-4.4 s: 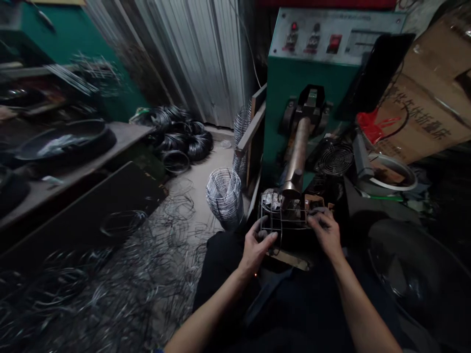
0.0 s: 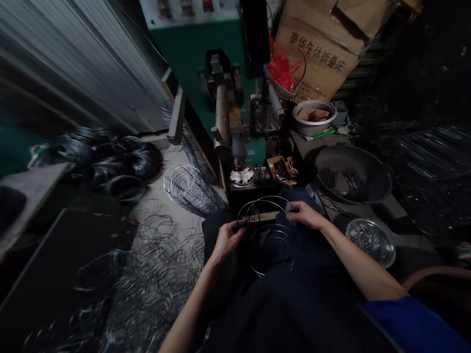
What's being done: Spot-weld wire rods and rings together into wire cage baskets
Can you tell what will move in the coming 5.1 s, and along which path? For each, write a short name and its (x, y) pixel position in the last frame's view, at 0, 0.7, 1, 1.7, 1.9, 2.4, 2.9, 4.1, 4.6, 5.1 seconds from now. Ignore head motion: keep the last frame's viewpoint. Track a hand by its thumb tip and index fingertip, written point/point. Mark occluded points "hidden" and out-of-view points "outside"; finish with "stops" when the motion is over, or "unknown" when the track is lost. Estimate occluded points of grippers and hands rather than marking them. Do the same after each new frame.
wire cage basket: (266, 233) (261, 232) (260, 232) (258, 237) (259, 237) (262, 234) (261, 234) (262, 233) (257, 222) (254, 216)
left hand: (246, 228)/(248, 223) (239, 222)/(237, 209) (236, 220)/(235, 205) (237, 208)/(240, 204) (237, 210)/(239, 205) (238, 207)/(241, 203) (239, 207)/(241, 203) (240, 206)/(242, 204) (224, 189)/(228, 191) (222, 183)/(225, 186)
right hand: (286, 217)/(289, 217) (278, 206)/(271, 197) (277, 204)/(270, 195) (263, 202)/(257, 196) (263, 202)/(258, 197) (260, 199)/(255, 194) (262, 200)/(256, 195) (264, 198)/(259, 196) (254, 179)/(248, 176) (249, 173)/(245, 173)

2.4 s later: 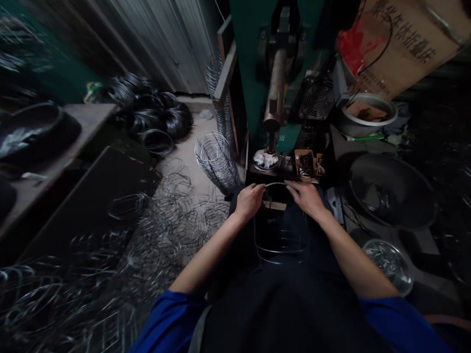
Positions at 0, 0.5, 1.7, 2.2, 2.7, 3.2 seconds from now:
wire cage basket: (280, 224) (279, 223) (281, 223) (280, 211) (279, 204) (278, 204)
left hand: (264, 190)/(266, 187) (264, 190)/(266, 187) (266, 190)/(267, 189) (256, 168)/(258, 171) (256, 162)/(257, 166) (255, 162)/(256, 165)
right hand: (288, 189)/(283, 183) (288, 190)/(283, 184) (292, 189)/(286, 186) (288, 167)/(282, 163) (285, 159)/(280, 158) (284, 159)/(279, 159)

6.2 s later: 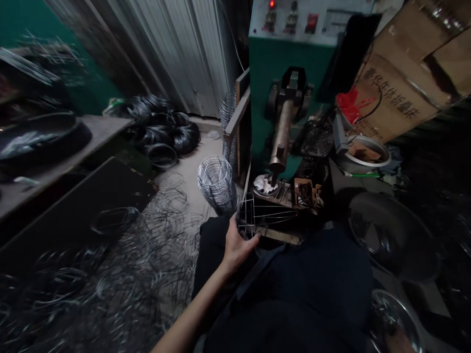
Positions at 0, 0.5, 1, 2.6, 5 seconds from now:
wire cage basket: (266, 216) (269, 213) (264, 206) (260, 194) (265, 241)
left hand: (258, 233)/(241, 212) (258, 228)/(242, 207) (257, 222)/(241, 201) (251, 206)/(235, 189) (249, 246)/(247, 241)
right hand: (383, 326)/(381, 332) (306, 211)/(300, 206) (283, 207)/(273, 203) (286, 190)/(282, 190) (297, 241)/(289, 237)

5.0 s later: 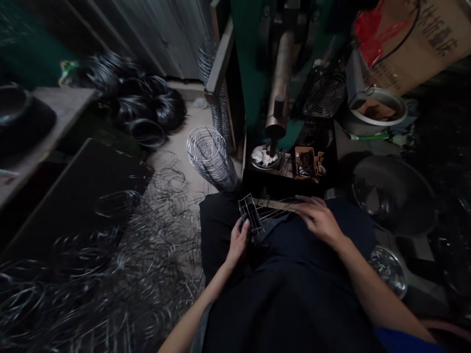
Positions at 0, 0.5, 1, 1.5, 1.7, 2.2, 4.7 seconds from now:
wire cage basket: (266, 213) (265, 198) (262, 177) (255, 166) (254, 165) (255, 159) (257, 186)
left hand: (250, 218)/(248, 213) (248, 199)/(249, 195) (237, 179)/(239, 177) (231, 169)/(234, 168) (231, 166)/(232, 165) (232, 156)/(230, 163) (239, 185)/(235, 181)
right hand: (299, 210)/(290, 208) (292, 198)/(282, 194) (282, 176)/(273, 173) (277, 166)/(268, 163) (276, 165)/(267, 162) (283, 155)/(280, 157) unknown

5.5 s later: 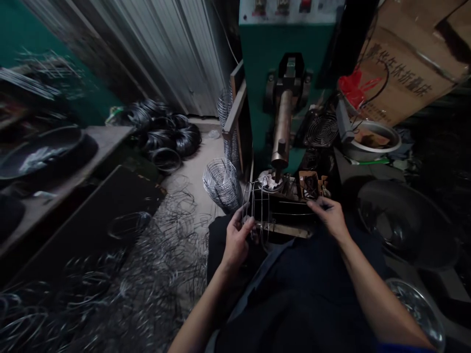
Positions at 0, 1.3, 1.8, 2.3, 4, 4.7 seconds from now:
wire cage basket: (275, 210) (278, 185) (277, 184) (277, 183) (282, 207) (283, 202)
thin wire rod: hidden hidden hidden hidden (398, 196) (293, 197)
left hand: (254, 218)/(248, 204) (267, 193)/(258, 186) (267, 189)/(259, 183) (267, 186)/(260, 181) (267, 215)/(257, 202) (264, 214)/(256, 202)
right hand: (309, 202)/(322, 212) (298, 185)/(310, 193) (298, 184)/(311, 191) (298, 180)/(311, 188) (397, 198)/(393, 201) (311, 193)/(320, 205)

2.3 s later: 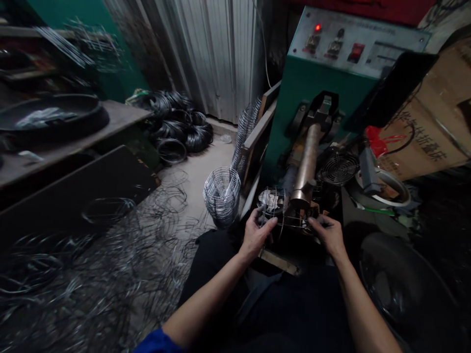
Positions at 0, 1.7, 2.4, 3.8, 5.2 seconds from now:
wire cage basket: (286, 216) (287, 246) (287, 239) (289, 220) (283, 246)
thin wire rod: hidden (419, 269) (299, 235) (299, 221) hidden
left hand: (276, 218)/(267, 208) (269, 254)/(259, 231) (266, 250)/(258, 230) (275, 235)/(266, 217) (266, 263)/(260, 240)
right hand: (308, 218)/(320, 230) (419, 273)/(411, 272) (321, 238)/(327, 253) (321, 221)/(326, 235) (313, 238)/(323, 249)

